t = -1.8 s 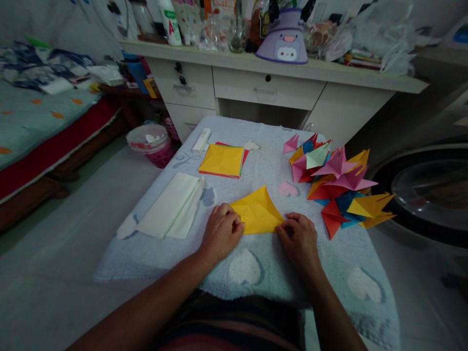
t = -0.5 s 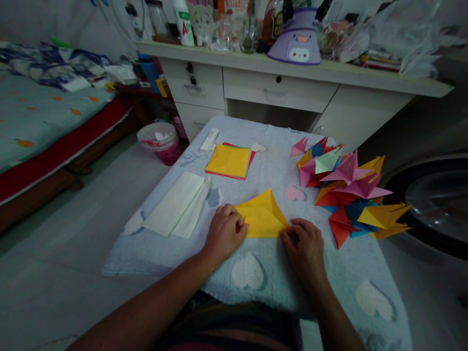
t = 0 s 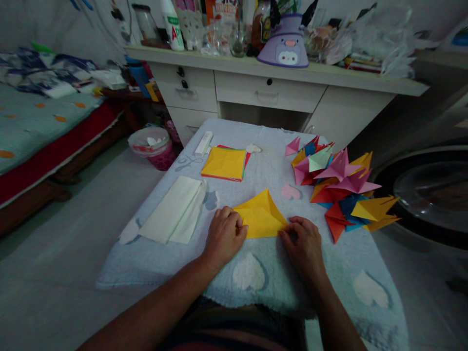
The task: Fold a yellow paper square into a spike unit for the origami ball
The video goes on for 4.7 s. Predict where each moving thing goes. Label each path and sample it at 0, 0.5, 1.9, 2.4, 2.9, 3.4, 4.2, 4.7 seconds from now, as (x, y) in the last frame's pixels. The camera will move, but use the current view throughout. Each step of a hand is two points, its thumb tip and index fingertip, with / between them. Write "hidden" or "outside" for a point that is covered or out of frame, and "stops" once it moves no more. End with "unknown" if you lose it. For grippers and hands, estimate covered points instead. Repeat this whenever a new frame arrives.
left hand: (243, 227)/(241, 229) (243, 227)/(244, 224) (262, 265)/(268, 234) (264, 264)/(268, 234) (263, 263)/(268, 234) (265, 261)/(268, 233) (235, 265)/(241, 243) (234, 264)/(239, 243)
right hand: (283, 231)/(285, 231) (284, 231)/(285, 231) (289, 229)/(287, 228) (294, 232)/(296, 221) (282, 228)/(299, 207) (286, 244)/(273, 229) (252, 266)/(250, 236) (267, 261)/(266, 238)

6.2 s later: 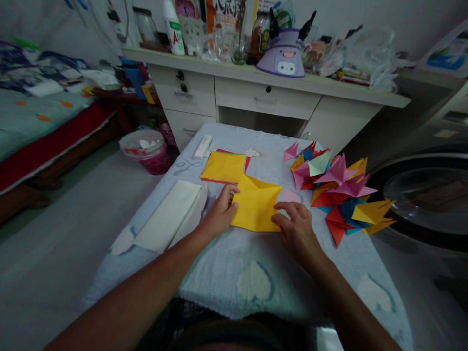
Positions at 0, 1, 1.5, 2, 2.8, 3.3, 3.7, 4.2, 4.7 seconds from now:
left hand: (235, 205)/(238, 194) (238, 212)/(244, 213) (234, 223)/(251, 215) (240, 230)/(245, 229) (248, 224)/(244, 227) (249, 228)/(255, 227) (251, 224)/(243, 227) (243, 219)/(246, 206) (243, 216)/(249, 215)
right hand: (282, 223)/(271, 222) (283, 226)/(279, 226) (283, 224)/(282, 226) (281, 227)/(276, 227) (279, 224)/(276, 226) (272, 225)/(266, 225) (276, 224)/(272, 226) (276, 223)/(275, 227) (277, 222)/(277, 226)

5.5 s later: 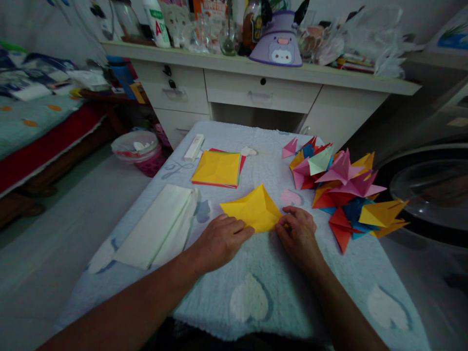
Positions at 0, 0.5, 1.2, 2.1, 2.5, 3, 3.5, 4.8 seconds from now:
left hand: (246, 236)/(251, 234) (243, 232)/(248, 228) (242, 230)/(244, 229) (249, 238)/(255, 234) (252, 245)/(261, 235) (256, 257)/(266, 233) stops
right hand: (279, 224)/(278, 227) (279, 225)/(279, 228) (279, 225)/(279, 228) (279, 225)/(281, 228) (282, 224)/(281, 227) (289, 224)/(286, 226) (289, 224)/(287, 224) (296, 222)/(298, 198)

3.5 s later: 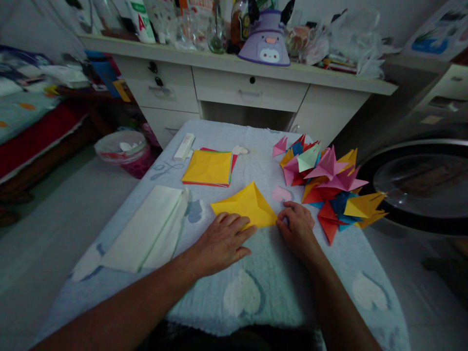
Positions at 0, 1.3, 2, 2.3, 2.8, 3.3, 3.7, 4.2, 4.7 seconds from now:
left hand: (250, 252)/(257, 230) (248, 251)/(257, 231) (243, 251)/(249, 233) (233, 256)/(237, 237) (227, 256)/(228, 242) (225, 254)/(228, 240) (224, 254)/(228, 244) (236, 210)/(238, 197) (223, 207)/(232, 204)
right hand: (281, 220)/(278, 220) (287, 217)/(288, 194) (260, 232)/(250, 227) (257, 235)/(249, 228) (241, 260)/(238, 231) (273, 249)/(270, 227) (287, 233)/(286, 227) (256, 230)/(248, 216) (268, 228)/(258, 225)

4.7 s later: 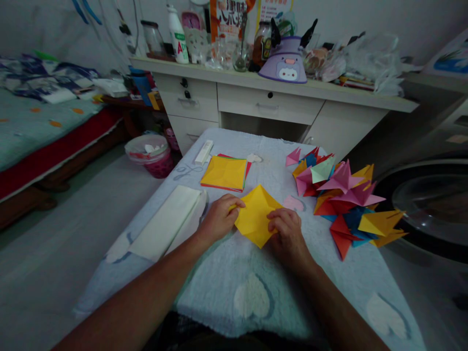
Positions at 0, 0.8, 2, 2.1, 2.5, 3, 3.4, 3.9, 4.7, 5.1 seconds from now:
creased yellow paper square: (258, 214) (262, 204) (260, 202) (260, 202) (261, 204) (262, 208) (260, 212) (261, 217) (264, 216) (275, 199)
left hand: (236, 210)/(245, 208) (237, 206)/(243, 198) (233, 204)/(238, 194) (234, 205)/(237, 192) (234, 204)/(239, 195) (237, 206)/(241, 197) (239, 206)/(240, 194) (241, 207)/(242, 196) (240, 210)/(245, 201) (238, 199)/(247, 202)
right hand: (279, 236)/(270, 232) (281, 223)/(271, 220) (280, 228)/(277, 227) (280, 229)/(276, 225) (294, 220)/(287, 213) (289, 212)/(291, 208) (285, 213)/(288, 210) (295, 220)/(294, 198) (278, 228)/(278, 207) (289, 217)/(287, 208)

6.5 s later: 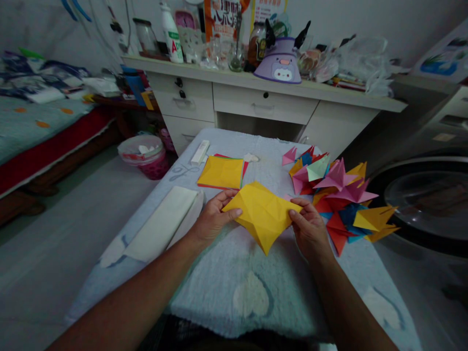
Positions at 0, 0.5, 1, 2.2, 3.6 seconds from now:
creased yellow paper square: (263, 214) (263, 196) (263, 207) (257, 219) (256, 207)
left hand: (243, 211)/(240, 197) (234, 207)/(233, 204) (232, 213)/(240, 212) (243, 220)/(249, 203) (239, 206)/(237, 195)
right hand: (289, 210)/(294, 202) (294, 211)/(298, 200) (298, 209)/(299, 197) (272, 222)/(270, 205) (276, 220)/(277, 207)

